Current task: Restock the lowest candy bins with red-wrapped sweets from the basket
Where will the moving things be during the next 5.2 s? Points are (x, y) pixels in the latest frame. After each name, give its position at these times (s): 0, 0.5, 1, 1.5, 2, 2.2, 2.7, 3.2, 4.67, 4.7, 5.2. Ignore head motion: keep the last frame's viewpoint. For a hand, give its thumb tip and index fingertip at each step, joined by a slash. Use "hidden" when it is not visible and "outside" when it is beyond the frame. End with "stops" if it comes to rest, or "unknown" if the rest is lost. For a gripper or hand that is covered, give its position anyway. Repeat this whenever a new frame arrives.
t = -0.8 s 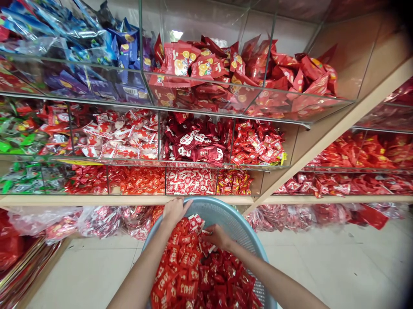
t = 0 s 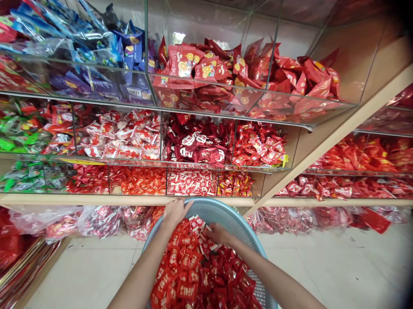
light blue plastic basket of sweets: (206, 257) (206, 257) (206, 259) (206, 259) (209, 253) (207, 251) (205, 248) (205, 248) (206, 255) stops
handful of red-and-white sweets: (207, 231) (211, 235) (209, 238) (210, 236) (196, 189) (189, 180) hidden hidden hidden hidden hidden
handful of red-and-white sweets: hidden hidden hidden hidden hidden hidden hidden hidden (210, 247) (210, 247) (208, 237)
right hand: (205, 232)/(207, 234) (209, 239)/(207, 237) (206, 245)/(200, 226) (209, 246)/(206, 235) (193, 193)/(194, 184) (180, 191)/(186, 176) (178, 191)/(179, 178) (182, 181)/(182, 176) (199, 241)/(203, 244) (199, 243)/(202, 245) (203, 233)/(201, 235)

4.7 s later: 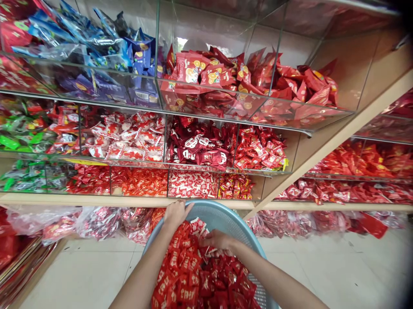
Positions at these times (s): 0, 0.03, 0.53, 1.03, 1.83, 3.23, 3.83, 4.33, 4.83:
handful of red-and-white sweets: (210, 250) (210, 250) (209, 240) (205, 232) (199, 221) (209, 231) (213, 235) (211, 235) (196, 217)
right hand: (200, 244)/(203, 247) (200, 245)/(203, 248) (203, 236)/(202, 237) (202, 237)/(207, 232) (197, 224)/(196, 215) (209, 235)/(207, 224) (211, 239)/(213, 230) (211, 242)/(212, 232) (195, 219)/(194, 213)

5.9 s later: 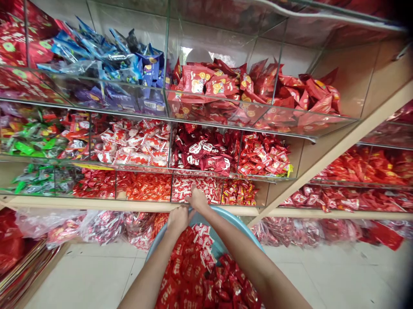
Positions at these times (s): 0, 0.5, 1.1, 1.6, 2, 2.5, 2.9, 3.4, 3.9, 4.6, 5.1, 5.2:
handful of red-and-white sweets: hidden hidden hidden hidden (195, 226) (207, 225) (207, 242) (205, 243) (210, 230) (200, 222) (183, 190) (183, 191)
right hand: (187, 197)/(192, 190) (186, 197)/(189, 192) (198, 200)/(200, 197) unknown

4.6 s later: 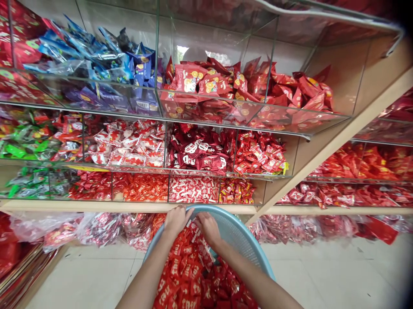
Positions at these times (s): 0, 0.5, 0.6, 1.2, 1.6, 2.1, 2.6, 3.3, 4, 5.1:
handful of red-and-white sweets: (197, 221) (181, 190) (181, 191) hidden hidden hidden hidden hidden hidden hidden
handful of red-and-white sweets: hidden hidden hidden hidden hidden (212, 250) (212, 248) (206, 254) (194, 189) hidden
right hand: (198, 218)/(197, 219) (183, 192)/(175, 190) (181, 192)/(174, 192) (184, 191)/(179, 191) (196, 198)/(190, 194) (213, 253)/(206, 251) (210, 251)/(207, 252) (207, 255)/(203, 257) (186, 199)/(187, 180) (192, 191)/(186, 188)

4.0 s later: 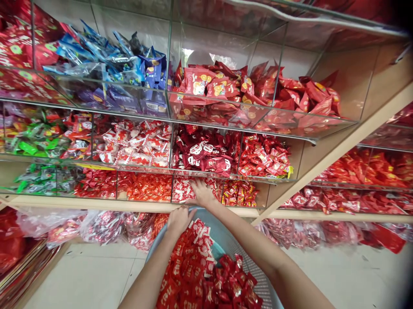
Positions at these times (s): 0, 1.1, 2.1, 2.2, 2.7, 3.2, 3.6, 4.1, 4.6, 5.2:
light blue plastic basket of sweets: (212, 262) (211, 267) stops
handful of red-and-white sweets: hidden hidden (213, 230) (213, 236) (211, 239) (211, 240) (209, 234) (207, 234) (208, 231) (205, 229)
right hand: (189, 200)/(190, 181) (195, 192)/(189, 188) (210, 233)/(207, 228) (210, 239)/(208, 235) (203, 243)/(203, 240) (206, 246)/(207, 246) (202, 238)/(203, 237) (198, 235)/(203, 236) (202, 228)/(205, 232) (199, 227)/(201, 230)

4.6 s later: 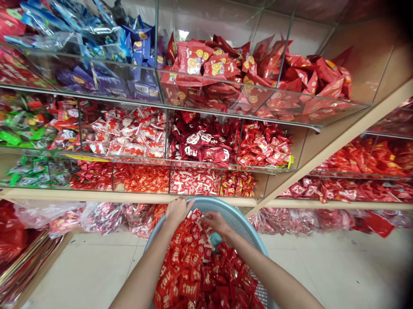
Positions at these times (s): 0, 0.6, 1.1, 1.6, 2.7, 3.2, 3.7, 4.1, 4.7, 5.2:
handful of red-and-white sweets: (206, 221) (203, 219) (199, 215) (205, 210) (203, 210) (202, 213) (205, 185) (205, 178) hidden hidden
right hand: (200, 218)/(203, 221) (197, 217)/(199, 220) (192, 218)/(196, 220) (200, 211)/(202, 210) (199, 209)/(199, 207) (198, 212)/(196, 212) (201, 187)/(201, 181) (194, 185)/(199, 175) (198, 184)/(198, 177) (201, 181)/(198, 179)

